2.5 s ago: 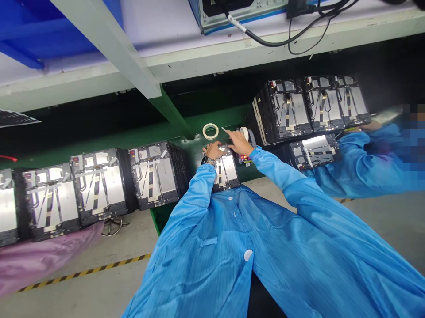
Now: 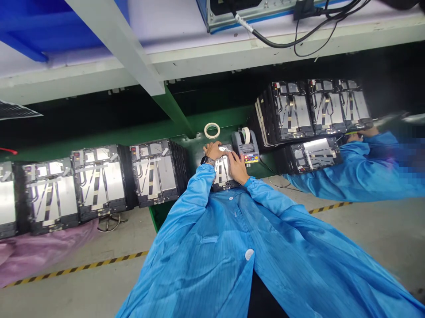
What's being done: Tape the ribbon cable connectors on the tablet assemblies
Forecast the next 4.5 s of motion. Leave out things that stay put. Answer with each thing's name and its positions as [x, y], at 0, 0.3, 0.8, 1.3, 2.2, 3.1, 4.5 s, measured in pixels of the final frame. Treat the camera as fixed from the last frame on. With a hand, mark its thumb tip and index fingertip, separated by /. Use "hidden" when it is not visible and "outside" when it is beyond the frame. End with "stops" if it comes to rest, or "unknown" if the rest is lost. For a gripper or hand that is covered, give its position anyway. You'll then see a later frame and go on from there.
small white tape strip: [222, 149] [218, 149] [210, 148] [202, 146] [206, 146] [210, 161] [209, 161]
left hand: [227, 152]/[222, 146] [223, 148]/[218, 142] [206, 162]/[204, 156] [208, 158]/[206, 155] [210, 156]/[207, 155] [210, 157]/[204, 151] [209, 158]/[210, 154]
right hand: [232, 166]/[227, 151] [232, 165]/[228, 151] [217, 157]/[212, 148] [213, 153]/[205, 147] [214, 155]/[207, 147] [214, 162]/[211, 157] [217, 157]/[212, 158]

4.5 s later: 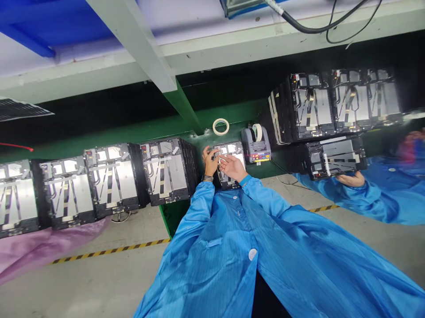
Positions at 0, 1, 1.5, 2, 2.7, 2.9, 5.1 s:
open tablet assembly: [229, 165] [229, 165] [231, 165] [231, 165] [172, 173] [166, 171] [157, 170]
left hand: [218, 155]/[220, 152] [219, 154]/[220, 151] [219, 156]/[214, 148] [225, 168]/[216, 162] [154, 177]/[146, 170] [157, 177]/[142, 170] [192, 192]/[195, 192]
right hand: [227, 155]/[222, 156] [228, 161]/[220, 158] [242, 172]/[244, 161] [243, 172]/[244, 164] [194, 187]/[190, 169] [185, 184]/[183, 170] [208, 170]/[209, 173]

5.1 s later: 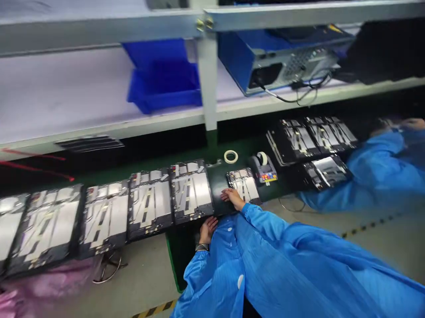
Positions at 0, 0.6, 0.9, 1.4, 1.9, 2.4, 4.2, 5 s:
open tablet assembly: [243, 185] [246, 187] [246, 189] [245, 189] [245, 189] [245, 190] [238, 188] [238, 192]
small white tape strip: hidden hidden hidden [271, 183] [274, 184] [274, 191] [246, 170] [244, 160]
small white tape strip: hidden hidden hidden [266, 184] [266, 185] [264, 192] hidden [243, 164]
left hand: [213, 214]/[215, 215] [238, 171]/[235, 167] [249, 169]/[245, 167] [247, 170]/[241, 167] [243, 166]/[237, 167] [250, 167]/[243, 169] unknown
right hand: [229, 189]/[230, 192] [269, 183]/[271, 185] [269, 183]/[271, 185] [268, 183]/[272, 186] [269, 186]/[274, 187] [266, 192]/[272, 193] [247, 183]/[248, 171] [241, 174]/[244, 163]

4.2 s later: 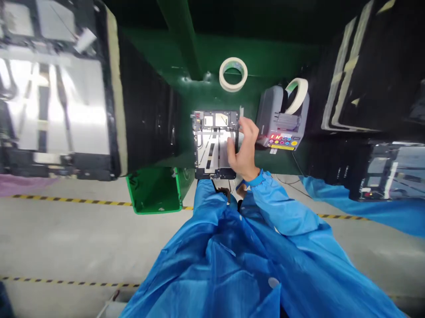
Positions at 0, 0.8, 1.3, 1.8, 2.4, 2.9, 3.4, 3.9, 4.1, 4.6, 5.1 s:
open tablet assembly: [215, 144] [214, 149] [217, 152] [218, 147] [216, 150] [216, 150] [216, 151] stops
small white tape strip: [241, 112] [250, 89] [248, 98] [244, 84] [222, 85] [238, 83] hidden hidden hidden [247, 96] [230, 97]
small white tape strip: hidden [244, 102] [240, 120] hidden hidden [238, 120] [229, 132] [229, 131] [229, 130] [229, 129] [226, 135]
right hand: [231, 142]/[244, 115] [232, 119]/[247, 96] [231, 121]/[247, 94] [228, 121]/[242, 90] [231, 123]/[226, 93] [234, 120]/[239, 88] [225, 126]/[223, 100] [225, 128]/[223, 105] [225, 125]/[222, 103] [233, 120]/[247, 97] [223, 127]/[226, 104]

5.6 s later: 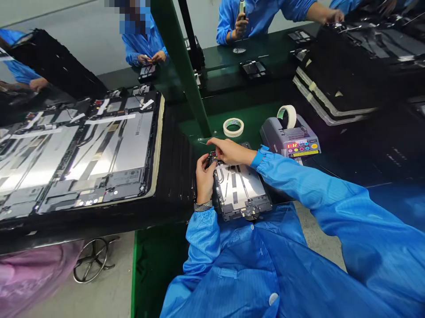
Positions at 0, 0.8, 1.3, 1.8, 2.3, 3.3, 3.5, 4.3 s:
small white tape strip: [203, 140] [209, 137] [215, 161] [216, 162] [216, 159] [224, 162] hidden hidden
left hand: [215, 162]/[209, 155] [217, 161]/[211, 152] [216, 162]/[213, 153] [216, 162]/[216, 157] [215, 162]/[218, 159] [217, 162]/[218, 157] [217, 162]/[218, 156] [228, 197]/[215, 183]
right hand: [222, 156]/[207, 147] [222, 158]/[212, 145] [225, 164]/[219, 161] [227, 162]/[219, 161] [229, 160]/[221, 160] [238, 162]/[229, 162] [262, 175]/[258, 164] [260, 193]/[260, 174]

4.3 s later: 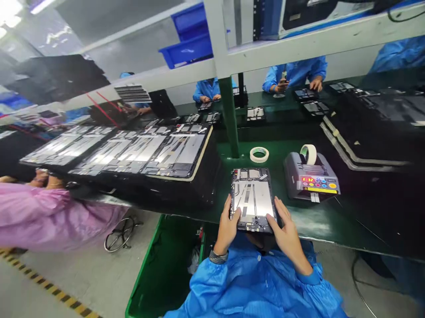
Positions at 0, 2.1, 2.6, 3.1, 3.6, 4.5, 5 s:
open tablet assembly: [252, 200] [100, 157] hidden hidden hidden hidden hidden
small white tape strip: hidden hidden hidden [315, 197] [311, 197] [283, 198] [269, 162]
small white tape strip: hidden hidden hidden hidden [334, 202] [299, 185] [267, 153]
right hand: [268, 215]/[273, 199] [94, 131]/[89, 119] outside [319, 199]/[316, 203] [317, 200]/[331, 208] [287, 205]/[300, 195] [264, 174]/[267, 155]

